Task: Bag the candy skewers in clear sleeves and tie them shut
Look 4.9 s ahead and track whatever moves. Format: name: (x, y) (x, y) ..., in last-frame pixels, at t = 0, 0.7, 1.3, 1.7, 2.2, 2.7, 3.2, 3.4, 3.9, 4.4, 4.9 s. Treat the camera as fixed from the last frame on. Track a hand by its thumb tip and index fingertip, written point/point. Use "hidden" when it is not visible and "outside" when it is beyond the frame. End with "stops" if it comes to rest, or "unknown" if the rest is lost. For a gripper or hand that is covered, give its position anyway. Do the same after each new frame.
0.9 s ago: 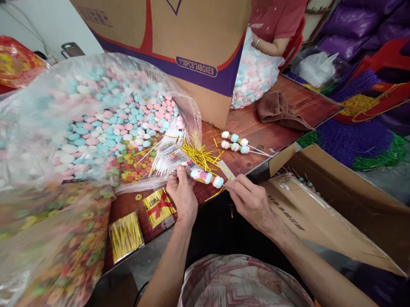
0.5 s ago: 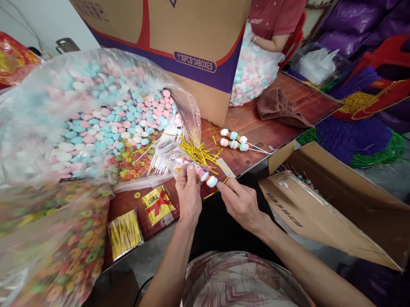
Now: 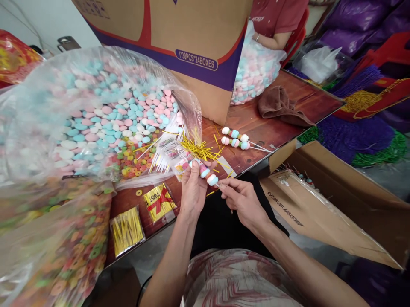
pastel marshmallow candy skewer: (204, 171) (198, 172) (199, 170) (198, 175) (196, 173) (193, 173) (189, 171) (190, 174) (190, 170) (187, 171) (191, 171)
left hand: (197, 159)/(203, 164) (202, 160)/(201, 166) (194, 158)/(202, 161) (182, 155)/(192, 162) (194, 156)/(198, 166) (195, 157)/(198, 163) (198, 161)/(197, 165) (193, 160)/(193, 164) (202, 163)/(202, 169) (194, 159)/(195, 162) (207, 167)/(207, 169)
right hand: (220, 184)/(216, 187) (218, 184)/(210, 182) (215, 182)/(210, 186) (219, 183)/(212, 187) (217, 184)/(209, 185) (211, 185)/(204, 185) (206, 188)/(198, 181) (211, 191)/(202, 185) (206, 186)/(198, 178) (202, 189)/(197, 174) (206, 183)/(197, 177)

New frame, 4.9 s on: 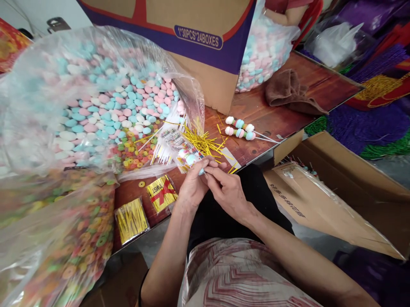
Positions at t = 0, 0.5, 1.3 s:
right hand: (209, 174)/(199, 168) (206, 174)/(208, 181) (205, 167)/(204, 171)

